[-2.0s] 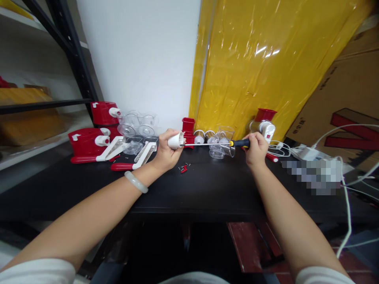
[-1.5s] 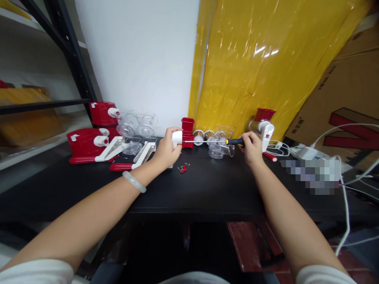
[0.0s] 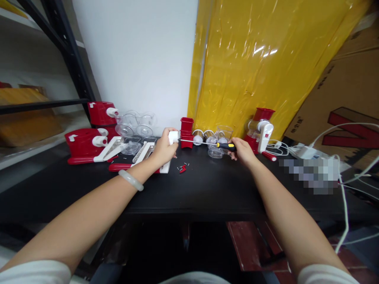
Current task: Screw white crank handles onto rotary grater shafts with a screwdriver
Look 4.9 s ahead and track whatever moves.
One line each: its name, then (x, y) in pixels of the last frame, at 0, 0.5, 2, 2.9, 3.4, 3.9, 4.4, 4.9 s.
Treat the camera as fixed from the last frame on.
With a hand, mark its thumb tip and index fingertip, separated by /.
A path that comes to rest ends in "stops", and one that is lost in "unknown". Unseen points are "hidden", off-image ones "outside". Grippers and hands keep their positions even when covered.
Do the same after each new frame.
black and yellow screwdriver: (214, 144) (215, 143) (215, 142) (216, 140) (223, 140) (223, 139) (222, 140) (221, 142)
white crank handle with red grip: (169, 155) (169, 156) (167, 156) (170, 150) (174, 142) (175, 142) (176, 142) (176, 145)
left hand: (177, 146)/(176, 133) (177, 147)/(177, 133) (175, 147)/(176, 134) (177, 142)/(175, 129) (185, 146)/(175, 130) stops
right hand: (231, 136)/(229, 144) (231, 138)/(232, 142) (232, 138)/(234, 143) (234, 136)/(236, 140) (244, 131)/(246, 138) (243, 133)/(247, 135) (245, 133)/(243, 136) (241, 132)/(242, 139)

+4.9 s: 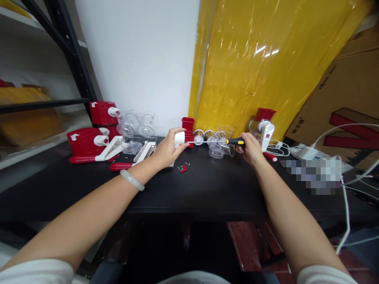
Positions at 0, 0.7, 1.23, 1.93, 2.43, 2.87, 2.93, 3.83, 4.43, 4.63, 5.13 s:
white crank handle with red grip: (176, 145) (174, 153) (172, 159) stops

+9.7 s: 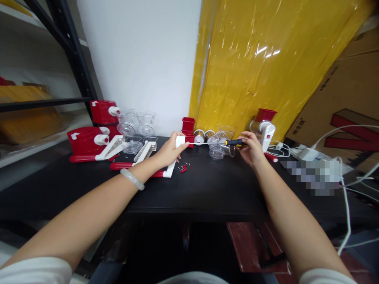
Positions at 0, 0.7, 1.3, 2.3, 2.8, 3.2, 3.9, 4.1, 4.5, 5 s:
left hand: (187, 144)/(184, 137) (186, 143)/(182, 137) (186, 143)/(182, 136) (181, 136)/(182, 135) stops
right hand: (242, 140)/(244, 135) (242, 133)/(237, 143) (241, 135)/(241, 140) (247, 131)/(240, 142) (243, 141)/(243, 139) (239, 140)/(243, 139) (249, 130)/(239, 142) (240, 134)/(239, 143) (239, 139)/(243, 135) (241, 133)/(238, 142)

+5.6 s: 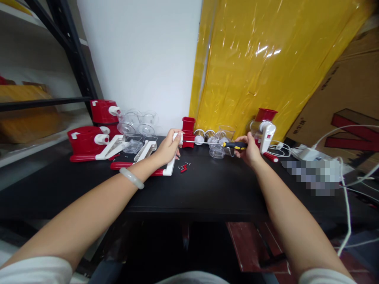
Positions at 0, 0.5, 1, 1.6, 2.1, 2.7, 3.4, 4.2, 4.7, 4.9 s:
right hand: (247, 131)/(239, 141) (240, 140)/(242, 138) (236, 137)/(239, 140) (247, 130)/(240, 141) (245, 132)/(240, 141) (239, 138)/(242, 137) (239, 138)/(243, 138) (237, 137)/(241, 141) (246, 131)/(239, 143) (236, 136)/(240, 143)

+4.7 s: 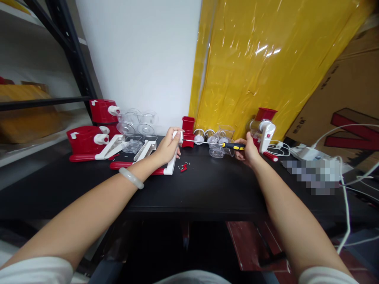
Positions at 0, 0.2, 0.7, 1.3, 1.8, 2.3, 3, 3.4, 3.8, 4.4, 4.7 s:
white crank handle with red grip: (174, 159) (174, 159) (173, 158) (174, 158) (173, 157) (174, 157) (173, 157) (173, 157) (173, 158) (173, 155) (178, 147)
left hand: (180, 133)/(182, 133) (180, 132)/(182, 133) (180, 131)/(181, 131) (180, 132)/(182, 132) (179, 130)/(181, 131) (179, 131)/(181, 131) (179, 131)/(181, 130) (180, 131)/(182, 132) (182, 134)/(183, 133) (188, 142)/(185, 133) (190, 148)/(184, 137)
right hand: (246, 130)/(238, 143) (236, 136)/(240, 142) (244, 132)/(238, 142) (233, 139)/(237, 142) (240, 141)/(241, 136) (233, 139)/(236, 142) (233, 139)/(236, 142) (235, 136)/(239, 140) (235, 137)/(239, 140) (237, 138)/(242, 139) (232, 140)/(238, 142)

